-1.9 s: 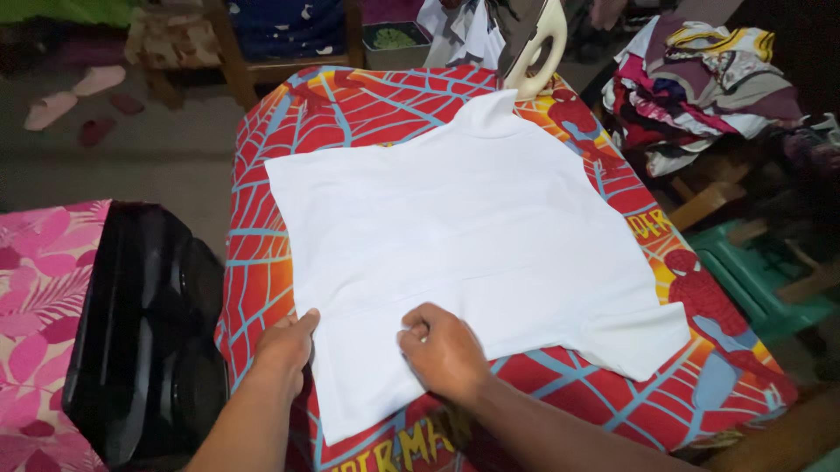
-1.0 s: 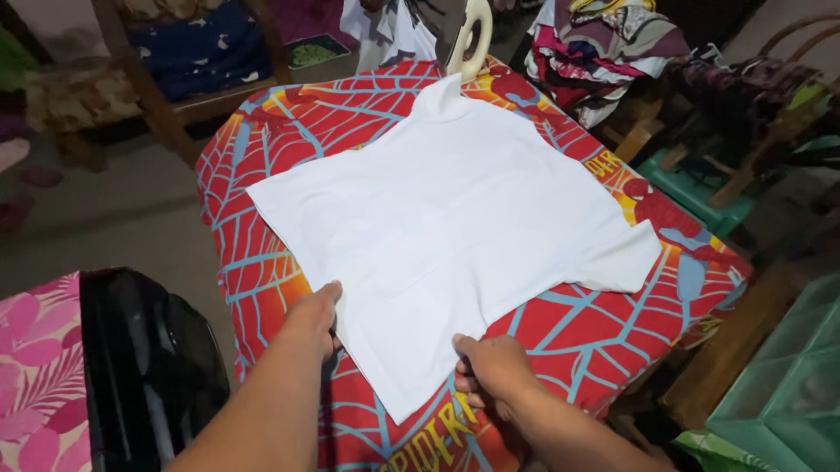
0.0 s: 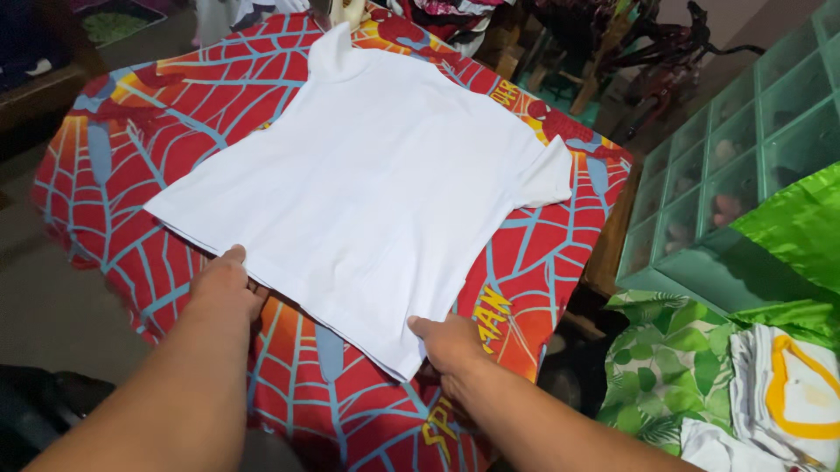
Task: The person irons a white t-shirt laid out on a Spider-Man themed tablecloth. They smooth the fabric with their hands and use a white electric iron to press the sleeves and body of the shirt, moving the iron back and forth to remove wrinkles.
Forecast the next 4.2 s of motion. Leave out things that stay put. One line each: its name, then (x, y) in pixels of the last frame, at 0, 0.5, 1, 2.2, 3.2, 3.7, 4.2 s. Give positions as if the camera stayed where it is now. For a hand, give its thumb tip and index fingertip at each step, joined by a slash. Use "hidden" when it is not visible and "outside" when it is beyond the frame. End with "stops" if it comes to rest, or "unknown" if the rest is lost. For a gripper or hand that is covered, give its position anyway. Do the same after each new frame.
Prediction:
white t-shirt: (374, 197) (364, 215) (360, 208) (348, 223) (358, 218) (363, 214) (334, 208)
left hand: (241, 247)/(239, 245) (221, 270)/(219, 270) (201, 266)/(205, 268) (183, 292)/(161, 298) (499, 270)/(497, 249) (505, 256)/(493, 262) (507, 248)/(499, 264)
right hand: (412, 320)/(412, 322) (395, 349)/(393, 350) (384, 336)/(381, 341) (373, 361)/(372, 375) (527, 234)/(532, 249) (538, 245)/(544, 259) (547, 234)/(551, 251)

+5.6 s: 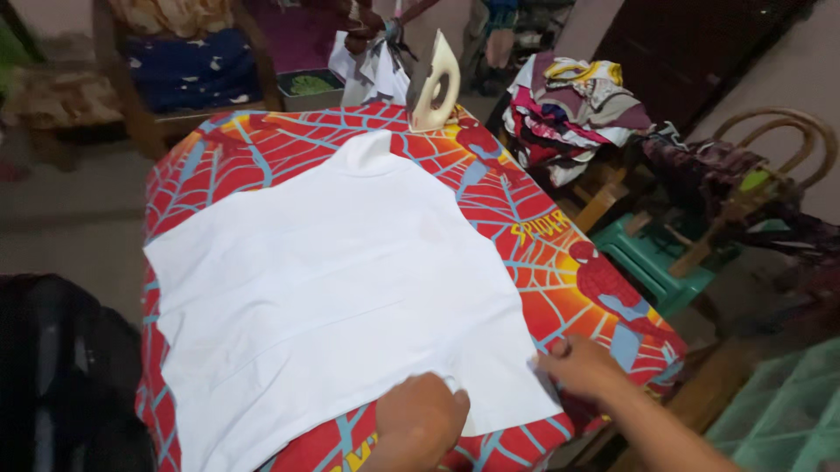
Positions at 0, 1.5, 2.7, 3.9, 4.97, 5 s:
white t-shirt: (335, 295) (356, 295) (372, 286) (413, 275) (412, 241) (412, 240)
left hand: (458, 393)/(436, 402) (515, 297)/(486, 267) (500, 260)/(497, 261) (500, 242)/(495, 245) (468, 235)/(465, 244) (472, 233)/(469, 241)
right hand: (538, 363)/(558, 368) (503, 276)/(484, 253) (482, 238)/(475, 238) (458, 229)/(455, 241) (431, 197)/(427, 205) (432, 201)/(428, 212)

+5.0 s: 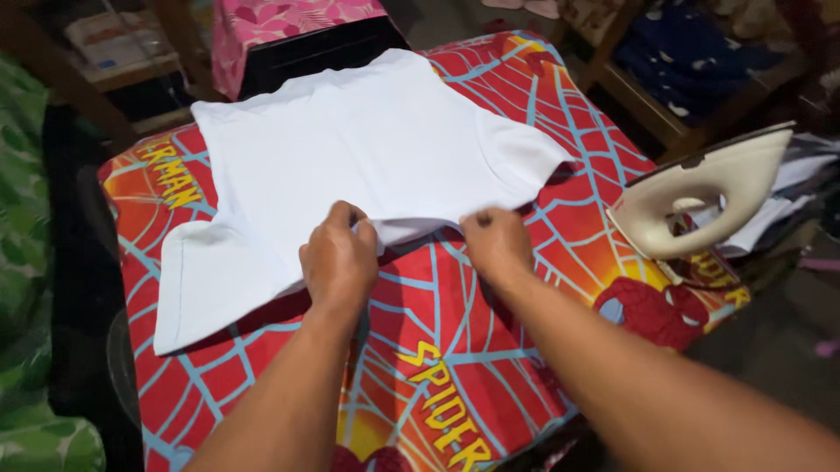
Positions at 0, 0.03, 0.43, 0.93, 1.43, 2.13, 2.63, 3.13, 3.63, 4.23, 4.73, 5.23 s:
white t-shirt: (348, 157) (349, 157) (348, 180) (343, 181) (345, 182) (364, 178) (365, 182) (366, 175) stops
left hand: (366, 223)/(361, 226) (367, 226)/(362, 229) (391, 272)/(385, 269) (399, 281)/(393, 277) (401, 298)/(395, 283) (453, 272)/(422, 241) (521, 255)/(495, 215) (531, 204)/(532, 198) (554, 195)/(538, 166) (561, 181)/(553, 155) (552, 156)/(542, 139) (556, 155)/(547, 142)
right hand: (463, 219)/(466, 228) (459, 222)/(460, 235) (444, 215)/(431, 229) (475, 223)/(459, 221) (499, 221)/(501, 235) (509, 213)/(513, 224) (530, 190)/(531, 201) (555, 138)/(559, 142) (573, 116)/(573, 129) (569, 101)/(577, 97) (558, 96)/(562, 88) (539, 97)/(547, 103)

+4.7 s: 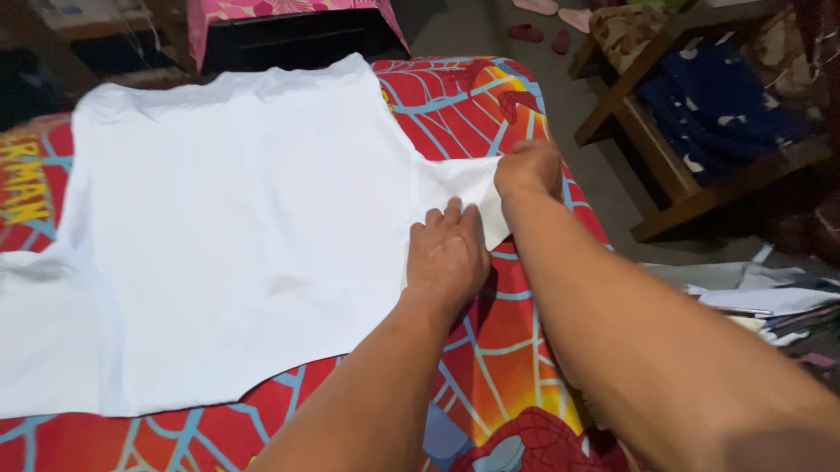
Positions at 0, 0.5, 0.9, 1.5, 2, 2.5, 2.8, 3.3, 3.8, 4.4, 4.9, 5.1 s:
left hand: (474, 245)/(470, 219) (478, 246)/(474, 224) (471, 242)/(464, 215) (448, 236)/(443, 203) (394, 291)/(374, 245) (241, 383)/(185, 353) (207, 403)/(149, 376) (404, 318)/(400, 280) (421, 278)/(411, 236) (436, 264)/(431, 226) (431, 288)/(433, 257) (427, 292)/(429, 262)
right hand: (510, 158)/(520, 148) (483, 159)/(495, 165) (481, 160)/(495, 174) (466, 148)/(470, 137) (419, 245)/(437, 206) (341, 336)/(350, 284) (350, 363)/(382, 310) (433, 246)/(427, 236) (521, 173)/(521, 181) (497, 182)/(486, 186) (492, 171)/(478, 174) (521, 169)/(519, 164)

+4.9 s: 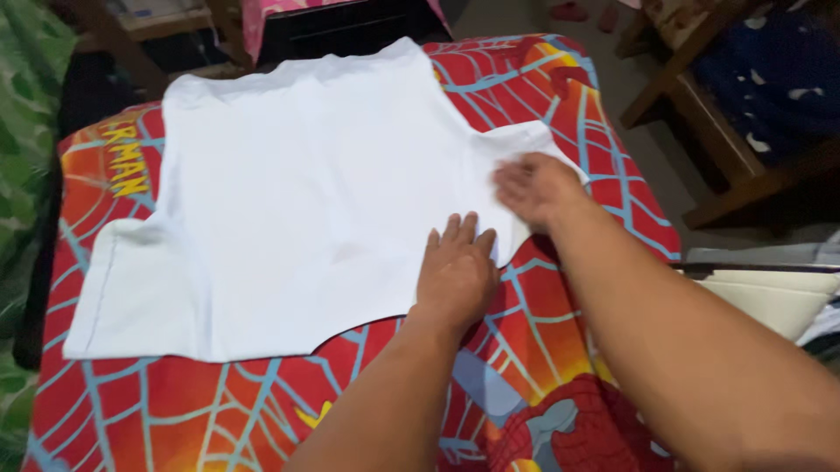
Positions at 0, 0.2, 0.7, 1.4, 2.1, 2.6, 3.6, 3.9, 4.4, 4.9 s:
cream-white electric iron: (764, 302) (764, 302) (764, 302) (764, 302) (764, 302) (764, 302) (739, 338) (714, 301) (507, 372) (501, 278)
left hand: (490, 261)/(491, 232) (486, 265)/(487, 238) (386, 300)/(365, 263) (196, 375)/(155, 345) (243, 333)/(239, 320) (333, 385)/(311, 335) (739, 379)/(711, 340) (686, 320)/(665, 286) (440, 324)/(435, 288) (440, 340)/(437, 292)
right hand: (545, 152)/(529, 156) (576, 148)/(574, 143) (381, 252)/(385, 236) (234, 329)/(235, 320) (317, 285)/(310, 284) (415, 285)/(408, 283) (685, 378)/(697, 352) (654, 370)/(677, 326) (498, 333)/(505, 270) (502, 243)/(518, 195)

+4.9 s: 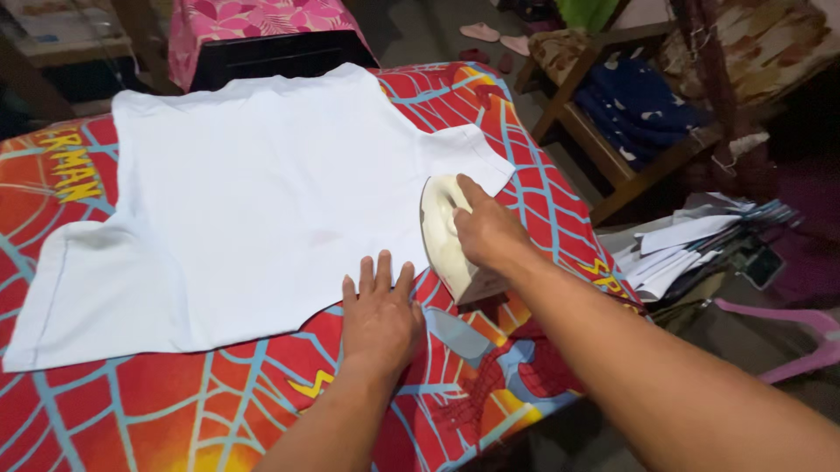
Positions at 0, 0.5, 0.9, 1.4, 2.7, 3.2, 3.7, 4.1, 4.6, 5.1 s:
cream-white electric iron: (459, 239) (468, 215) (485, 231) (509, 213) (546, 191) (532, 181) (521, 170) (504, 185) (510, 181) (513, 184)
left hand: (412, 304)/(405, 264) (413, 306)/(403, 267) (449, 258)/(438, 222) (459, 269)/(445, 231) (474, 260)/(463, 222) stops
right hand: (457, 213)/(464, 176) (467, 190)/(471, 155) (483, 213)/(478, 177) (503, 197)/(497, 163) (539, 176)/(533, 143) (525, 166)/(516, 135) (511, 153)/(501, 121) (494, 175)/(479, 140) (499, 169)/(488, 136) (504, 169)/(495, 137)

